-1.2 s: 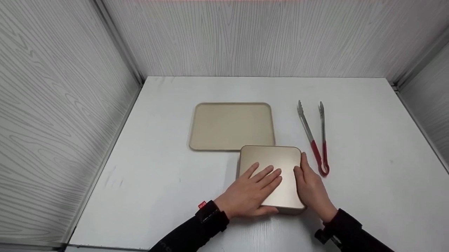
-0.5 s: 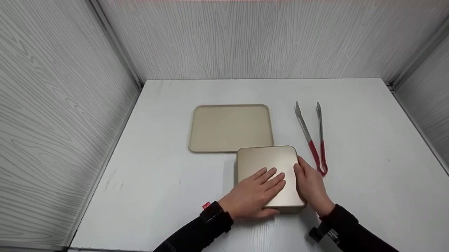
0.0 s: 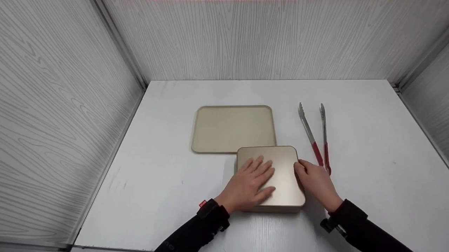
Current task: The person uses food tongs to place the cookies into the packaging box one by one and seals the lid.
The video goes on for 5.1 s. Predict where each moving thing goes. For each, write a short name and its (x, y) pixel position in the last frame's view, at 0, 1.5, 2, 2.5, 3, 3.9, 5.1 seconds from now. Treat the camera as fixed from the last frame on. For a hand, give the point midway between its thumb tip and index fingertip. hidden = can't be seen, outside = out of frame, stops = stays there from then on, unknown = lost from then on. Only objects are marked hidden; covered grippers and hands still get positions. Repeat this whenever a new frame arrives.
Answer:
left hand: (270, 175) (261, 161) unknown
right hand: (293, 160) (292, 163) (292, 164) (289, 175) (288, 197) (293, 173) (287, 152)

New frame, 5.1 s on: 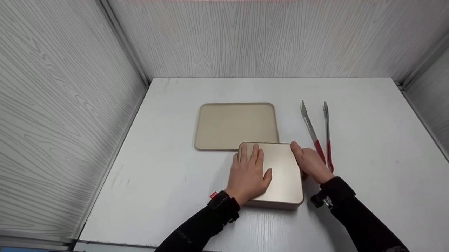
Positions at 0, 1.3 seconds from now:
left hand: (262, 155) (249, 144)

